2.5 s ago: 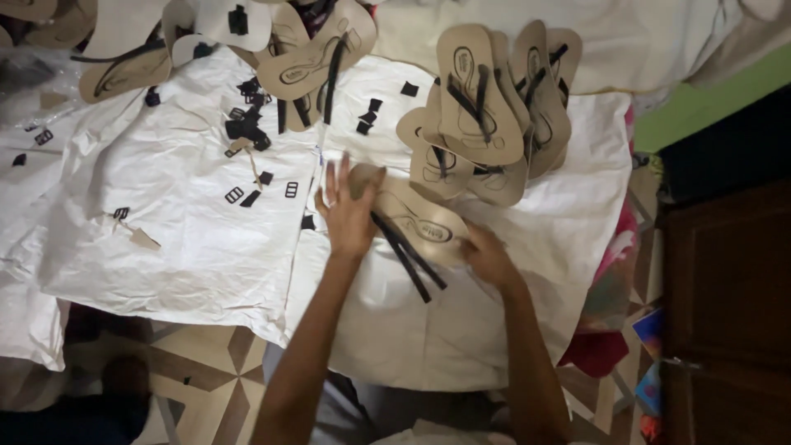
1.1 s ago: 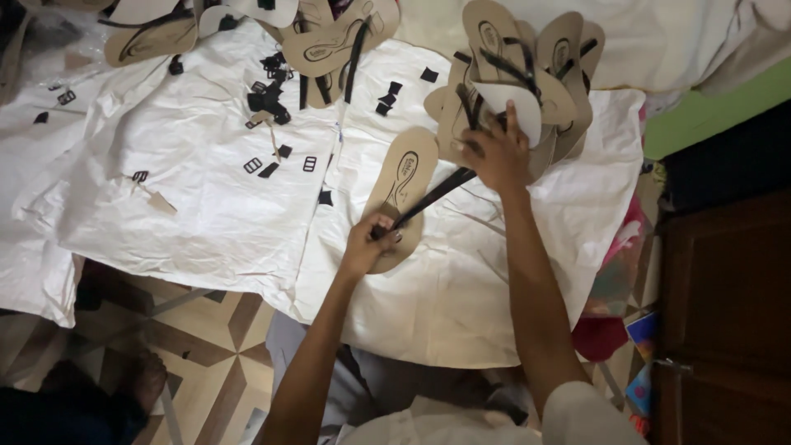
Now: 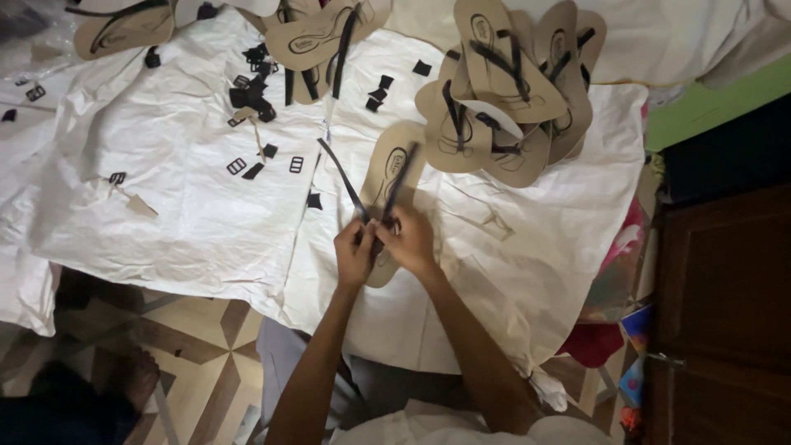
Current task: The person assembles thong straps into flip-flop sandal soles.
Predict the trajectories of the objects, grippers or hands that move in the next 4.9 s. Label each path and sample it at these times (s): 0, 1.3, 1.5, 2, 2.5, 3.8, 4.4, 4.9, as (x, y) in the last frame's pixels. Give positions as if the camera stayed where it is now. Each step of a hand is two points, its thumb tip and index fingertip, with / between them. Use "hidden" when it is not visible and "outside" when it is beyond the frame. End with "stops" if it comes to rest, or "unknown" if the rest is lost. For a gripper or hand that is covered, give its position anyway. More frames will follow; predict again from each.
tan flip-flop with black strap: (389, 198) (382, 215) (386, 217) (381, 221) (383, 222) (382, 221) (383, 222) (380, 215)
left hand: (372, 223)/(372, 237) (384, 191)/(345, 168) (397, 203)/(396, 192) (386, 201)/(386, 191) (383, 196)/(383, 190) (380, 197)/(381, 193) (381, 198)/(381, 193) (378, 192)/(379, 188)
right hand: (373, 221)/(386, 219) (420, 232)/(419, 227) (420, 241)/(413, 228) (416, 225)/(412, 212) (411, 216)/(414, 210) (412, 209)/(414, 204) (393, 196)/(397, 191) (398, 200)/(404, 199)

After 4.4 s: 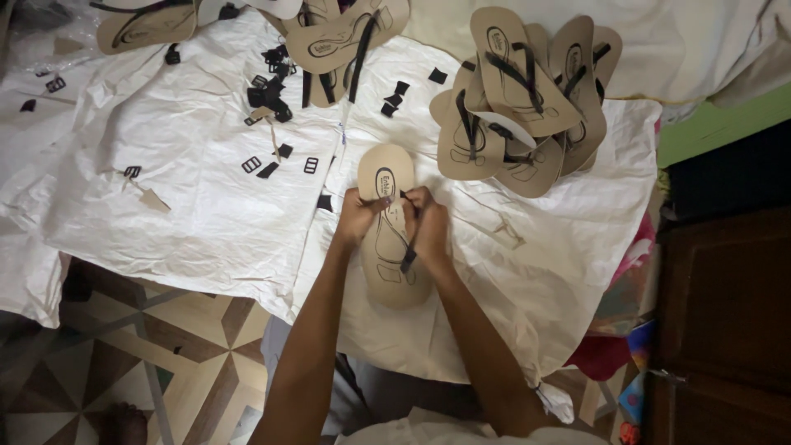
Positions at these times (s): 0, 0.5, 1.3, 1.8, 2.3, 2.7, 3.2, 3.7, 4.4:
left hand: (391, 200)/(391, 196) (388, 195)/(390, 191) (380, 196)/(383, 192) (369, 184)/(375, 190) (371, 200)/(369, 197) (367, 195)/(370, 194) (368, 182)/(374, 199) (371, 183)/(372, 205) (372, 183)/(372, 207)
right hand: (403, 199)/(408, 195) (409, 203)/(414, 203) (376, 200)/(379, 194) (393, 207)/(396, 202) (396, 202)/(404, 203) (386, 210)/(389, 204) (368, 251)/(368, 235) (371, 243)/(373, 237) (380, 215)/(384, 213)

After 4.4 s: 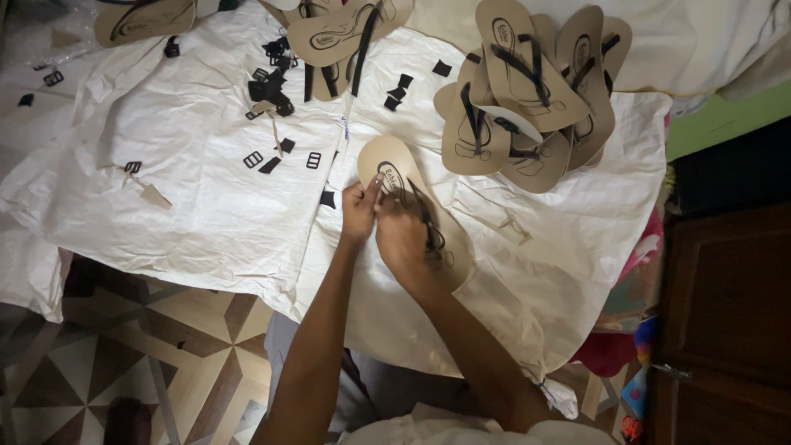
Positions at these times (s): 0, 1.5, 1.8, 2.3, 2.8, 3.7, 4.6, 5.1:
tan flip-flop with black strap: (410, 215) (406, 213) (406, 210) (400, 206) (567, 54) (559, 59) stops
left hand: (379, 177)/(378, 201) (378, 178)/(383, 195) (371, 175)/(380, 189) (359, 172)/(369, 174) (366, 173)/(372, 162) (365, 171)/(374, 165) (393, 159)/(395, 167) (382, 44)/(378, 23)
right hand: (387, 210)/(391, 208) (430, 196)/(428, 188) (440, 208)/(454, 195) (430, 231)/(427, 205) (588, 92)/(603, 57) (407, 166)/(408, 151) (397, 173)/(401, 154) (398, 175)/(400, 160)

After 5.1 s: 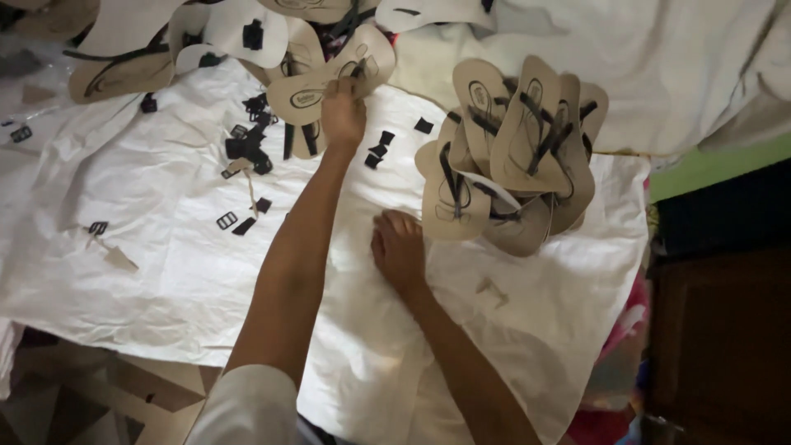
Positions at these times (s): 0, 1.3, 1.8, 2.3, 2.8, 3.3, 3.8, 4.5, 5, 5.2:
tan flip-flop with black strap: (331, 82) (368, 205) (390, 249) (389, 247) (386, 247) (387, 246) (386, 251) (388, 249) (390, 252) (394, 251)
left hand: (358, 101)/(354, 82) (358, 164)/(370, 170) (374, 236)/(391, 235) (388, 246)/(369, 216) (392, 263)/(392, 251) (392, 262)/(392, 246) (391, 267)/(391, 258) (382, 254)/(384, 256) (365, 239)/(368, 239) (356, 231)/(356, 227)
right hand: (376, 234)/(378, 219) (396, 240)/(399, 221) (447, 257)/(444, 249) (388, 275)/(396, 262) (387, 281)/(400, 272) (398, 272)/(400, 258) (387, 253)/(389, 244) (420, 255)/(417, 254) (439, 255)/(424, 254) (461, 257)/(451, 248)

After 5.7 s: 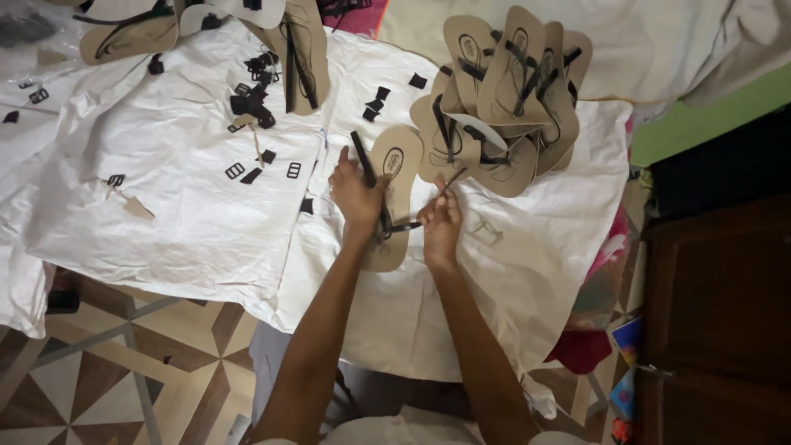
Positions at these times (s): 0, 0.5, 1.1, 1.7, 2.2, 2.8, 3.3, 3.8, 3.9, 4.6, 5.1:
tan flip-flop with black strap: (389, 198) (382, 229) (383, 214) (383, 221) (381, 221) (383, 224) (381, 223) (378, 217) (378, 216) (377, 213) (378, 209)
left hand: (387, 179)/(343, 148) (385, 201)/(376, 170) (382, 186)/(380, 178) (382, 193)/(381, 187) (382, 195)/(381, 185) (382, 198)/(381, 190) (382, 195)/(382, 184) (376, 189)/(375, 181) stops
right hand: (441, 195)/(436, 180) (412, 205)/(406, 197) (445, 188)/(439, 176) (405, 208)/(386, 208) (408, 199)/(405, 195) (402, 202)/(399, 198) (387, 192)/(397, 187) (402, 205)/(406, 201) (399, 205)/(403, 207) (389, 208)/(401, 193) (397, 222)/(402, 214)

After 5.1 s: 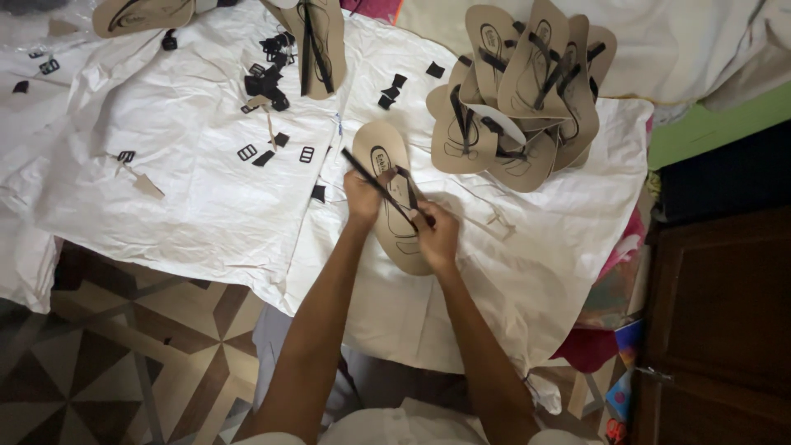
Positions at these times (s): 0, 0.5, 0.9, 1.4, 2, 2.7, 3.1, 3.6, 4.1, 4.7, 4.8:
tan flip-flop with black strap: (393, 198) (397, 190) (396, 182) (398, 192) (402, 191) (407, 196) (406, 194) stops
left hand: (394, 172)/(391, 170) (386, 165)/(387, 165) (378, 161)/(376, 157) (375, 166)/(378, 168) (374, 163)/(378, 169) (378, 164)/(382, 169) (375, 164)/(379, 167) (376, 164)/(379, 168) (380, 165)/(379, 163) (389, 178)/(388, 168) (384, 178)/(385, 169)
right hand: (412, 212)/(416, 204) (427, 199)/(425, 195) (430, 185)/(432, 173) (391, 170)/(393, 170) (381, 197)/(389, 205) (379, 196)/(382, 203) (374, 185)/(384, 191) (381, 208)/(380, 205) (399, 201)/(407, 180) (417, 194)/(424, 177) (420, 191)/(420, 176)

